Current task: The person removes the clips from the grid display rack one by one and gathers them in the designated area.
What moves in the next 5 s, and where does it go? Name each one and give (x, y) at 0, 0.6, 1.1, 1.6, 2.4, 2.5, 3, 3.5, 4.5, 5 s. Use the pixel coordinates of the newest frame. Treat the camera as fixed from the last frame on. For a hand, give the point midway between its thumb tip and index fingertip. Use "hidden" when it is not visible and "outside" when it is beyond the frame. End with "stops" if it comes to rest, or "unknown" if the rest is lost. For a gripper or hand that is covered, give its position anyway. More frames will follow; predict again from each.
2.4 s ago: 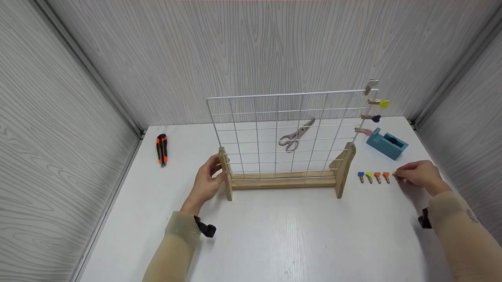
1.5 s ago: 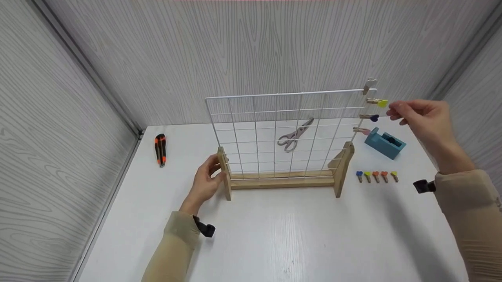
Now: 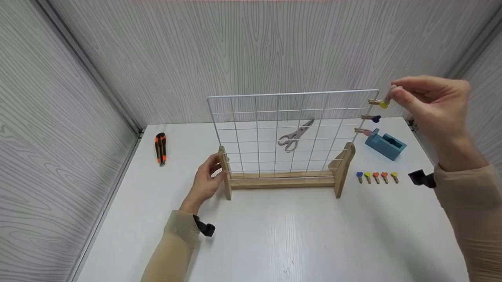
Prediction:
wooden clip with white heart: (390, 94) (383, 145) (366, 187) (363, 194) stops
wooden clip with yellow heart: (380, 103) (380, 103) (380, 103) (380, 103) (380, 103) (380, 103) (380, 103) (380, 104) (405, 124) (392, 164)
right hand: (389, 87) (382, 139) (360, 178) (359, 187) (385, 145) (389, 136) (385, 103) (380, 101) (408, 121) (392, 155)

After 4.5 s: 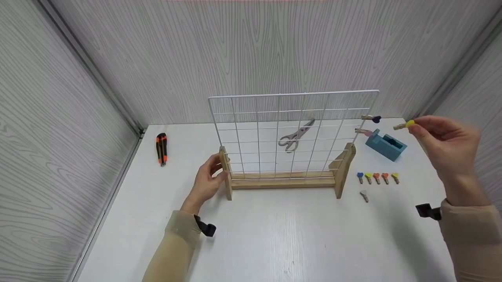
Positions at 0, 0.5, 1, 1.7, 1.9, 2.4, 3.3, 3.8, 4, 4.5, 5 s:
wooden clip with yellow heart: (405, 125) (392, 164) (374, 194) stops
wooden clip with navy heart: (372, 118) (372, 118) (372, 118) (372, 118) (372, 118) (372, 118) (370, 118) (387, 119) (388, 125) (394, 143) (389, 171)
right hand: (408, 122) (392, 156) (372, 181) (371, 185) (374, 178) (380, 140) (370, 116) (389, 116) (393, 121) (397, 141) (388, 162)

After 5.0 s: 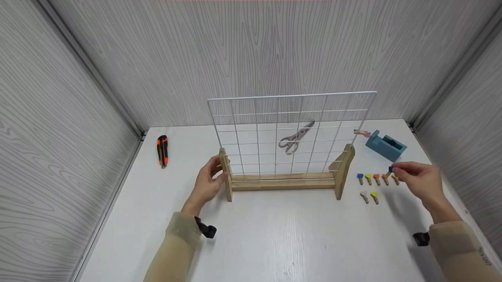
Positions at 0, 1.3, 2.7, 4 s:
wooden clip with navy heart: (389, 172) (385, 197) stops
wooden clip with pink heart: (362, 132) (362, 132) (361, 133) (398, 165)
right hand: (388, 163) (383, 176) (362, 131) (395, 157)

